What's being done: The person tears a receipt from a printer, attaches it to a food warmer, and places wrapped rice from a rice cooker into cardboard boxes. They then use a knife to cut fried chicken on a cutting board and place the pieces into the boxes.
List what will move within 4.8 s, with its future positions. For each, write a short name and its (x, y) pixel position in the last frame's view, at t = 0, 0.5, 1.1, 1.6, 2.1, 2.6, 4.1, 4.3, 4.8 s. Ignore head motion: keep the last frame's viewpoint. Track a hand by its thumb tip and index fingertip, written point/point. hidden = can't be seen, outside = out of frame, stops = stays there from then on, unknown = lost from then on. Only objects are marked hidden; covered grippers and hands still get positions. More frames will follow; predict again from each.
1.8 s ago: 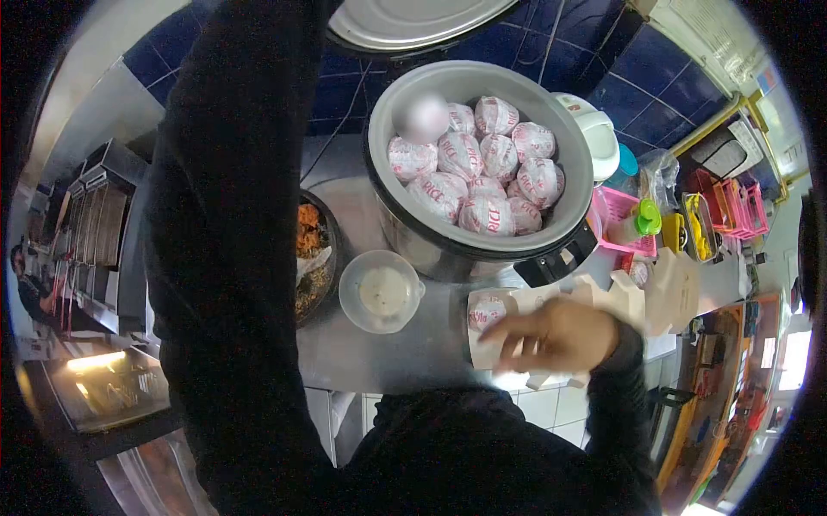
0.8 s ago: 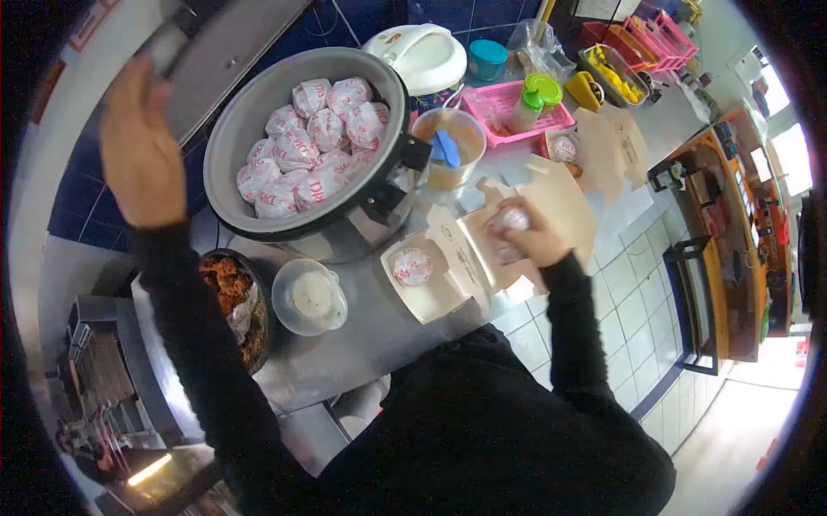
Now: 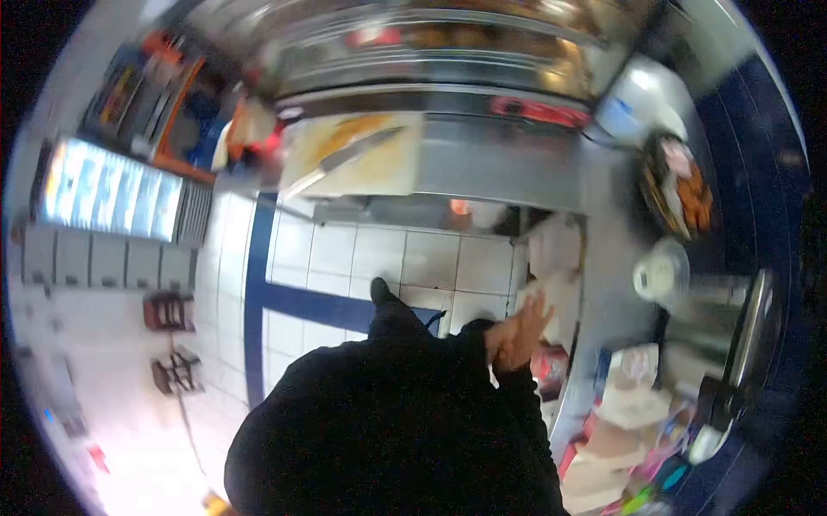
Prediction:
left hand: (519, 299)/(545, 297) (296, 335)/(306, 333) (378, 418)/(387, 424) (314, 359)/(323, 360) (279, 284)/(296, 285) (429, 311)/(439, 320) (310, 187)/(308, 172) (312, 188)/(311, 175) (335, 153)/(338, 138)
right hand: (518, 327)/(545, 301) (362, 229)/(368, 233) (324, 158)/(329, 148) (315, 158)/(319, 150) (282, 299)/(289, 299) (504, 425)/(522, 431) (359, 171)/(368, 183) (363, 163)/(364, 170) (374, 153)/(376, 156)

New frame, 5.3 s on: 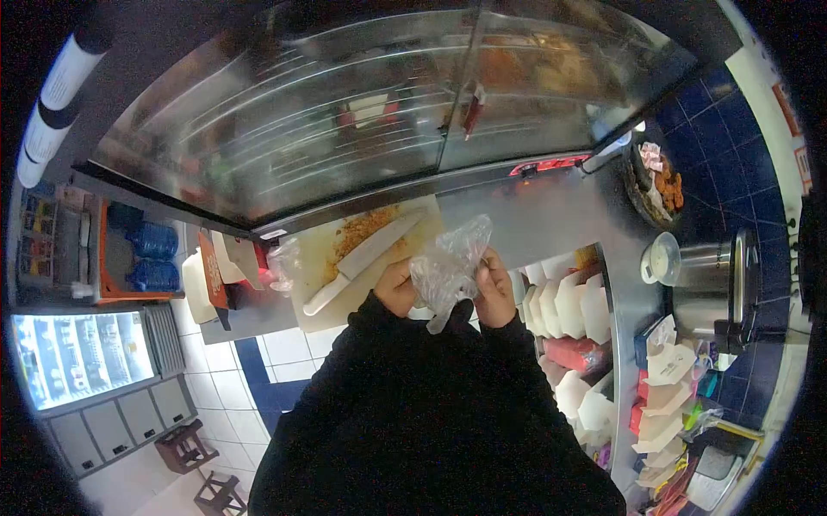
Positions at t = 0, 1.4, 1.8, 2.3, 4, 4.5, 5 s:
sliding glass warmer door: (297, 116) (297, 116) (297, 116) (297, 116) (289, 121) (249, 121) (249, 121)
left hand: (432, 277)/(439, 270) (462, 328)/(458, 320) (464, 337)/(462, 332) (459, 367)/(450, 358) (301, 160)/(272, 187) unknown
right hand: (490, 265)/(481, 247) (465, 283)/(457, 267) (469, 290)/(469, 274) (448, 299)/(462, 271) (663, 58)/(660, 50) unknown

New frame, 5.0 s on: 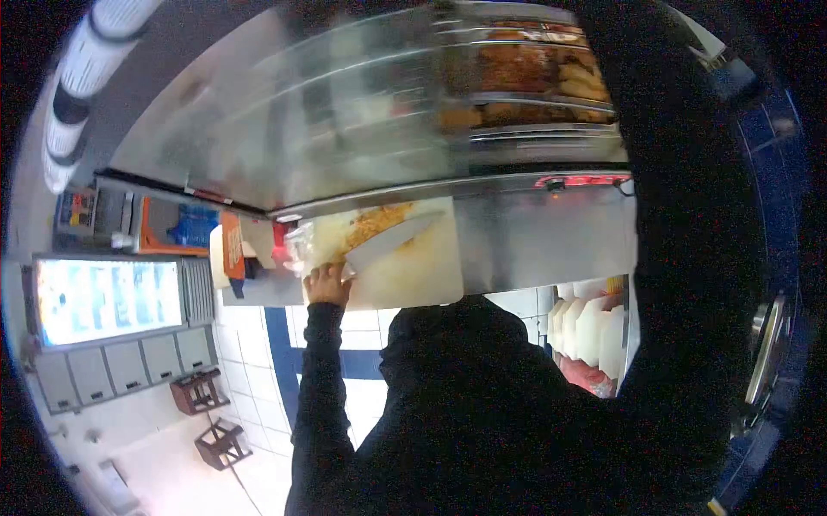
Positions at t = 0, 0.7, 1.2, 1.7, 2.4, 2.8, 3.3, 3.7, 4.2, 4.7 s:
white-handled knife: (381, 243) (362, 261) (384, 258) (387, 260) (402, 247) (390, 261) (402, 262) (406, 266) (411, 270) (403, 253)
flat fried chicken fillet: hidden (526, 126) (389, 270) (398, 268) (400, 263) stops
left hand: (349, 281)/(337, 265) (323, 295)/(323, 292) (338, 295)/(345, 271) (329, 294)/(354, 275) (352, 277)/(375, 257) (331, 296)/(357, 274) (347, 294)/(372, 273) (356, 292)/(379, 273) (353, 302)/(379, 282) (357, 294)/(373, 265)
right hand: outside (510, 150)/(538, 112) (394, 289)/(405, 259) (397, 284)/(416, 267) (398, 280)/(417, 266) (399, 282)/(416, 267) (401, 283)/(419, 268) (403, 280)/(420, 270) (415, 287)/(436, 275) (397, 270)/(424, 261)

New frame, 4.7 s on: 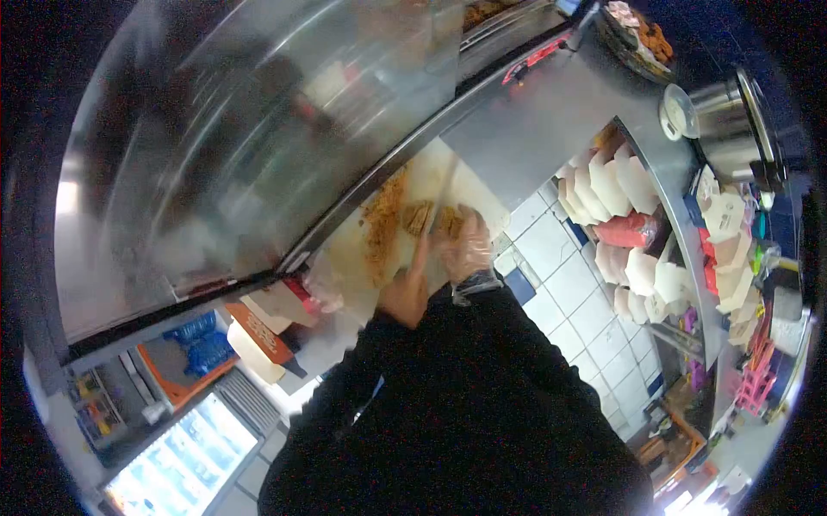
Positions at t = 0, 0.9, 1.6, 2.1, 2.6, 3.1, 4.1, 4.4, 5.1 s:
white-handled knife: (434, 213) (381, 250) (419, 254) (418, 251) (422, 256) (419, 258) (424, 228) (418, 223) (403, 236)
flat fried chicken fillet: (434, 221) (452, 209) (704, 206) hidden hidden hidden hidden hidden hidden
left hand: (422, 280)/(420, 240) (403, 318)/(382, 291) (435, 317)/(417, 291) (436, 315)/(421, 287) (426, 325)/(416, 288) (421, 318)/(410, 283) (440, 287)/(426, 255) (428, 288)/(428, 252) (543, 231)/(522, 210)
right hand: (443, 231)/(462, 204) (444, 201)/(440, 189) (709, 192)/(713, 187) (650, 16)/(650, 4) (510, 5)/outside (524, 49)/(526, 16) (528, 28)/(524, 15) (530, 27)/(518, 10) (517, 30)/(512, 14)

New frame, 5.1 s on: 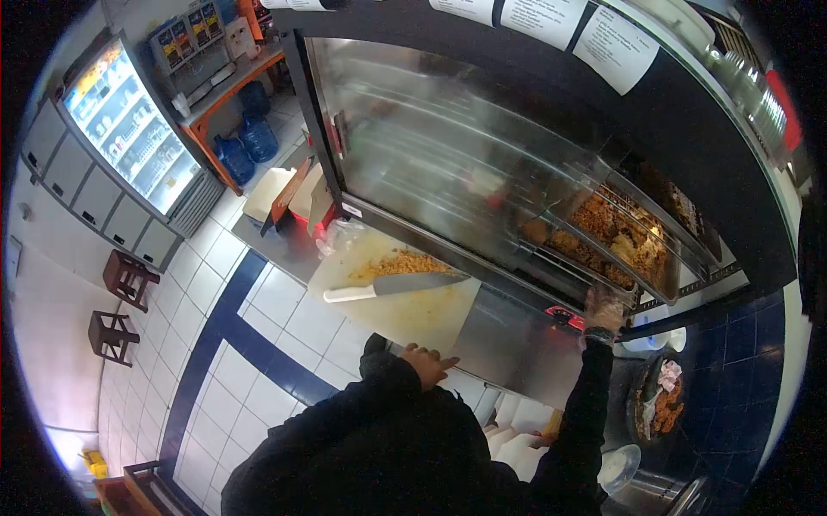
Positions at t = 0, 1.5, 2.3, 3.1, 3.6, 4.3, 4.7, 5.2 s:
fried chicken piece: hidden hidden hidden hidden hidden (467, 142) (449, 157) outside
metal tray with a few fried chicken pieces: hidden hidden hidden (389, 121) (372, 131) (371, 139) (403, 159) hidden
sliding glass warmer door: (388, 129) (410, 137) (496, 172) (606, 245) stops
left hand: (448, 378)/(456, 358) (337, 143)/(333, 141) (415, 167)/(387, 130) (365, 109)/(375, 116) (369, 167)/(371, 180) (351, 181)/(355, 193) (358, 194)/(357, 197) (410, 156)/(405, 158)
right hand: (590, 292)/(602, 285) (526, 347)/(532, 341) (447, 293)/(452, 287) (371, 137)/(392, 115) (431, 130)/(461, 125) (469, 136)/(475, 113) (456, 168)/(455, 174) outside

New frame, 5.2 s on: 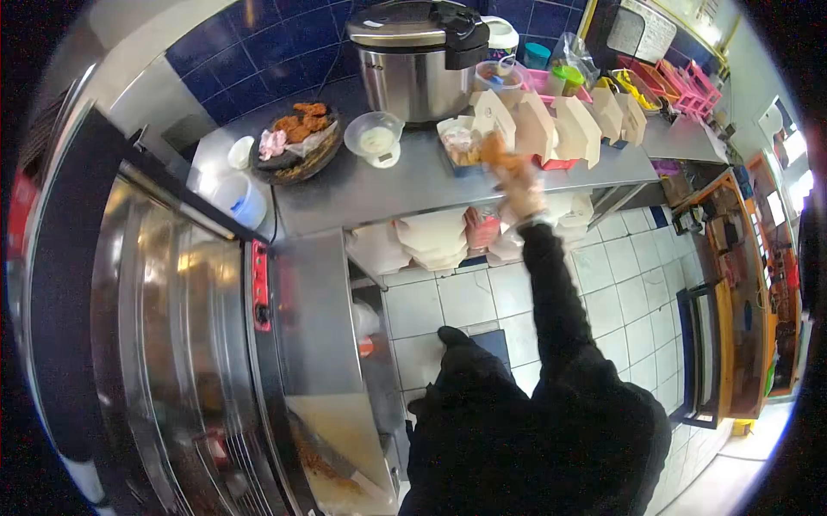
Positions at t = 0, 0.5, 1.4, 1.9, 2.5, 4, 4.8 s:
metal tray with a few fried chicken pieces: hidden hidden (207, 501) (206, 500) (202, 497) (217, 504) outside
left hand: (235, 509)/(241, 508) outside (221, 514)/(224, 510) (218, 515)/(222, 511) (215, 514)/(218, 509) outside outside
right hand: (497, 172)/(502, 156) (528, 153)/(529, 141) (432, 270)/(427, 253) (430, 267)/(424, 251) (428, 262)/(423, 247) (464, 112)/(465, 99) outside

